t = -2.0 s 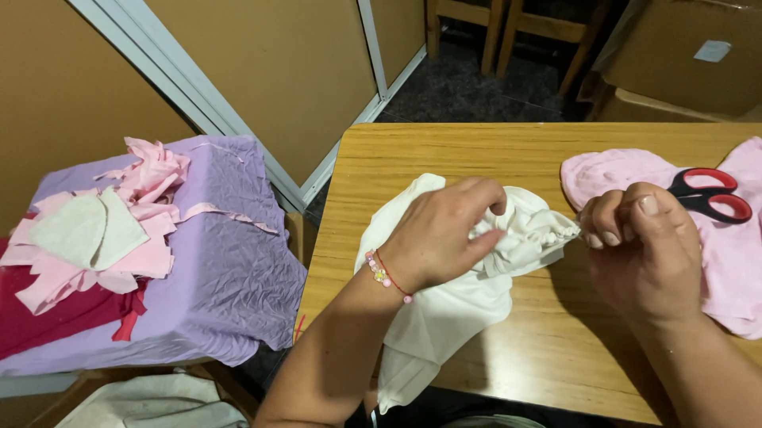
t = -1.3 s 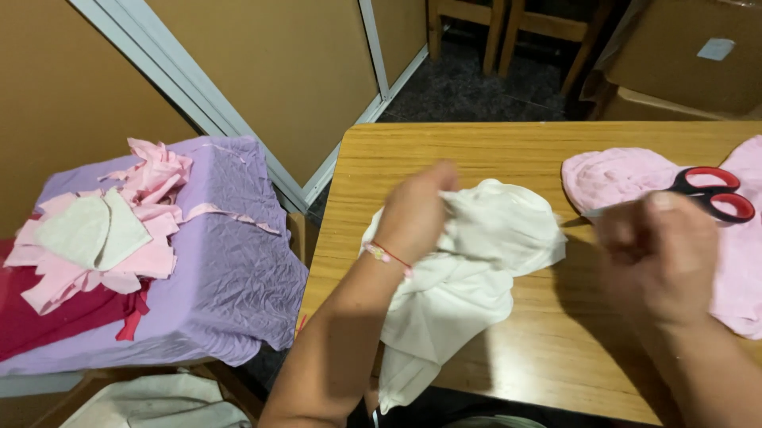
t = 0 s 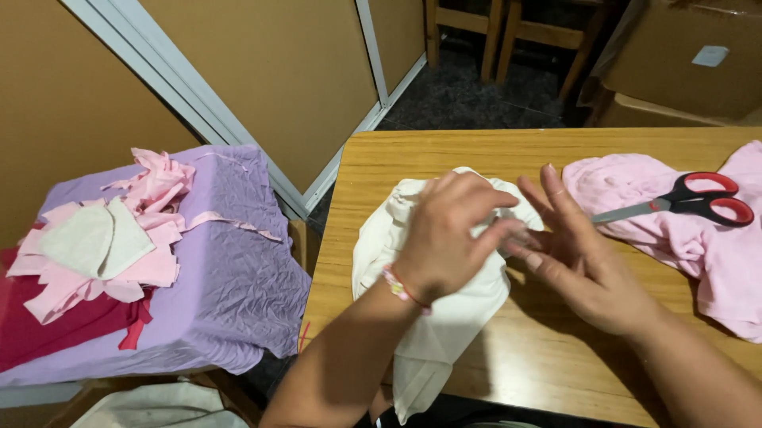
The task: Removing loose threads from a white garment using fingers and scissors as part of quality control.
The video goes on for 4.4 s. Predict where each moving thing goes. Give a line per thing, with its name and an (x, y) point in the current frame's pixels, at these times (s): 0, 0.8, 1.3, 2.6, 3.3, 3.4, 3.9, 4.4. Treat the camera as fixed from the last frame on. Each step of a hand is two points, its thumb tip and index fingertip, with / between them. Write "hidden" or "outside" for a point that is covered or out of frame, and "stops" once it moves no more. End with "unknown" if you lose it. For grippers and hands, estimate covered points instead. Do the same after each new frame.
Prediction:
white garment: (452, 302) (451, 277) (466, 293) (478, 304) (463, 267) (462, 265) (471, 292) (472, 282)
left hand: (522, 221)/(515, 205) (443, 191)/(454, 180) (503, 216)/(514, 207) (501, 215)/(519, 182) (384, 200)/(419, 146) (376, 184)/(397, 139) (471, 210)/(491, 169) (453, 196)/(469, 192)
right hand: (533, 260)/(549, 173) (590, 204)/(593, 193) (526, 238)/(530, 217) (517, 250)/(532, 199) (637, 199)/(633, 159) (645, 202)/(639, 167) (529, 243)/(530, 194) (569, 217)/(564, 203)

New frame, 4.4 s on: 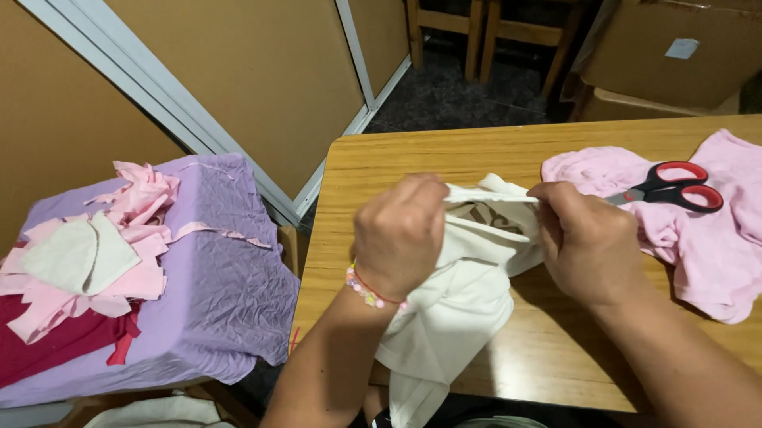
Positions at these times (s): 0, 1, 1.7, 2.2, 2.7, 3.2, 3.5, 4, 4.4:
white garment: (455, 279) (452, 267) (441, 280) (451, 291) (450, 287) (453, 279) (455, 299) (451, 279) (445, 278)
left hand: (432, 195)/(447, 191) (408, 199)/(433, 170) (404, 219)/(437, 206) (488, 220)/(486, 220) (470, 208)/(446, 228) (429, 219)/(442, 196) (480, 224)/(485, 219) (410, 225)/(443, 199) (426, 213)/(430, 191)
right hand: (547, 211)/(541, 198) (595, 223)/(588, 162) (528, 218)/(528, 226) (528, 220)/(525, 232) (536, 218)/(539, 231) (566, 191)/(564, 204) (503, 244)/(506, 204) (576, 189)/(579, 190) (568, 193)/(572, 200)

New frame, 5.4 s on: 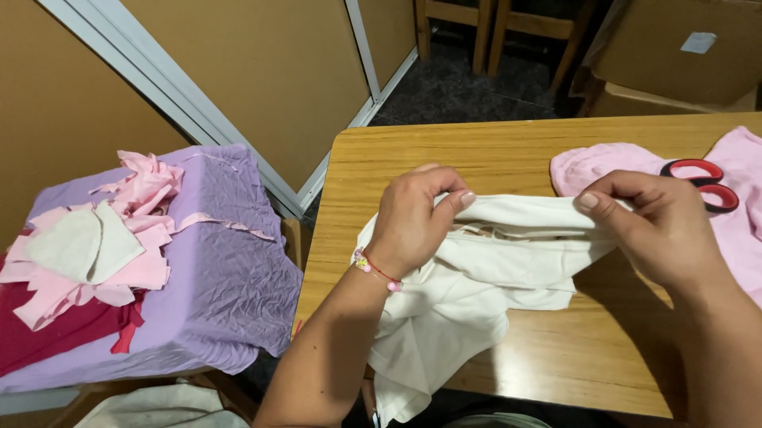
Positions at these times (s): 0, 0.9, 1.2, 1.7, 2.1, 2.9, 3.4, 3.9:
white garment: (458, 283) (452, 272) (459, 278) (458, 303) (461, 292) (447, 274) stops
left hand: (469, 195)/(462, 204) (430, 172)/(426, 182) (442, 181)/(454, 169) (534, 228)/(535, 191) (508, 202)/(490, 210) (423, 153)/(427, 148) (381, 144)/(391, 133) (441, 175)/(447, 175)
right hand: (582, 197)/(586, 213) (597, 184)/(605, 178) (572, 194)/(570, 184) (546, 221)/(544, 208) (568, 203)/(566, 197) (526, 258)/(510, 243) (577, 234)/(555, 236) (526, 213)/(540, 183)

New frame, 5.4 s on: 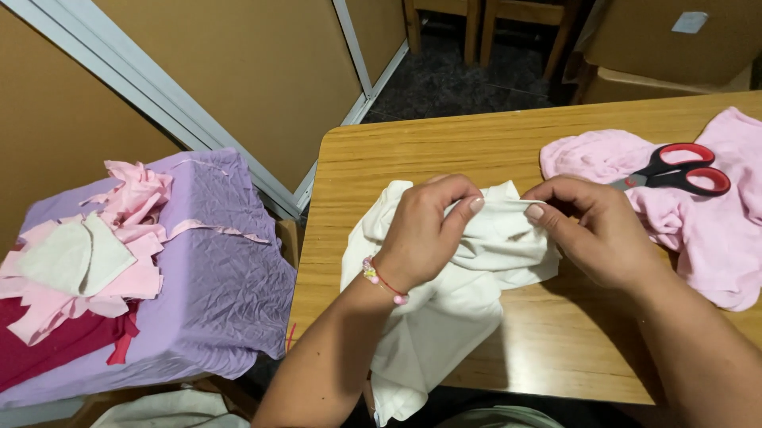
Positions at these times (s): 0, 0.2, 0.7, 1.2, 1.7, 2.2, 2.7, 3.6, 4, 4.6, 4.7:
white garment: (446, 288) (445, 285) (443, 280) (440, 289) (441, 293) (442, 304) (445, 298) (449, 311) (450, 302) (444, 302) (444, 303)
left hand: (477, 198)/(477, 209) (474, 199)/(471, 213) (459, 192)/(467, 208) (481, 213)/(484, 219) (490, 214)/(499, 219) (501, 230)/(504, 225) (478, 216)/(478, 211) (497, 225)/(498, 214) (482, 221)/(479, 219) (488, 222)/(488, 217) (487, 222)/(489, 217)
right hand: (530, 209)/(524, 210) (544, 214)/(530, 211) (554, 192)/(543, 193) (522, 212)/(526, 209) (510, 219)/(510, 214) (514, 214)/(524, 219) (542, 207)/(546, 202) (513, 213)/(524, 221) (569, 182)/(578, 190) (515, 215)/(521, 212) (517, 221)/(520, 217)

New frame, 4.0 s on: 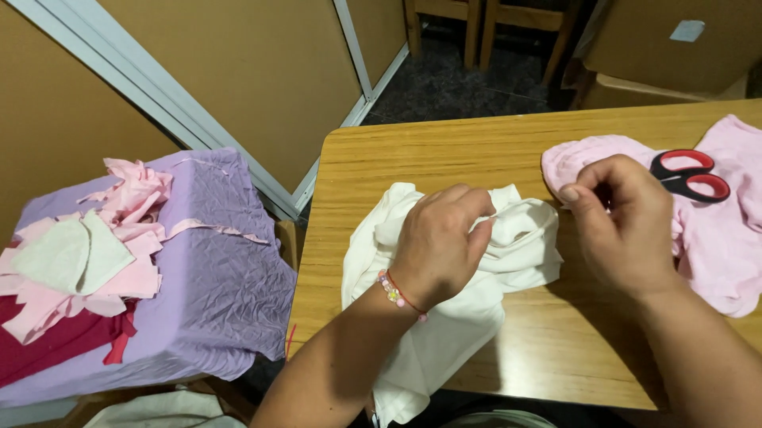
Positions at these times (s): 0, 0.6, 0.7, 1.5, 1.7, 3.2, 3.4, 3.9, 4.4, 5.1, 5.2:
white garment: (452, 304) (447, 305) (446, 306) (442, 305) (443, 307) (441, 290) (441, 300) (442, 289) (432, 281) stops
left hand: (486, 224)/(483, 222) (492, 225)/(491, 220) (491, 225)/(492, 220) (499, 237)/(494, 239) (494, 227)/(483, 233) (469, 209)/(471, 203) (482, 223)/(466, 218) (434, 205)/(450, 195) (434, 183)/(445, 187) (457, 224)/(465, 223) (447, 210)/(456, 207)
right hand: (572, 186)/(582, 195) (518, 219)/(525, 216) (521, 225)/(524, 221) (532, 242)/(535, 242) (531, 241)/(535, 242) (562, 224)/(569, 226) (565, 217)/(572, 222) (590, 203)/(597, 204) (590, 204)/(599, 204) (595, 202)/(602, 203) (595, 201)/(605, 202)

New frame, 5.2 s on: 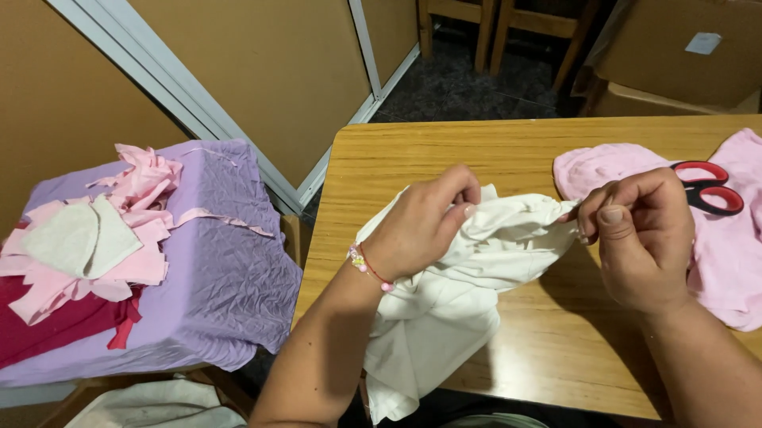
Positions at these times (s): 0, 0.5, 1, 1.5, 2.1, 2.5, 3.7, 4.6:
white garment: (445, 283) (443, 283) (440, 295) (441, 288) (435, 321) (442, 308) (445, 288) (446, 286)
left hand: (460, 209)/(469, 206) (469, 206)/(462, 196) (504, 230)/(503, 220) (472, 202)/(467, 203) (532, 248)/(544, 235) (495, 218)/(484, 229) (470, 199)/(467, 204) (482, 201)/(464, 212)
right hand: (610, 207)/(620, 208) (593, 214)/(602, 217) (580, 220)/(586, 225) (566, 221)/(572, 228) (573, 248)/(577, 246) (558, 228)/(564, 235) (554, 213)/(554, 217) (544, 225)/(545, 227)

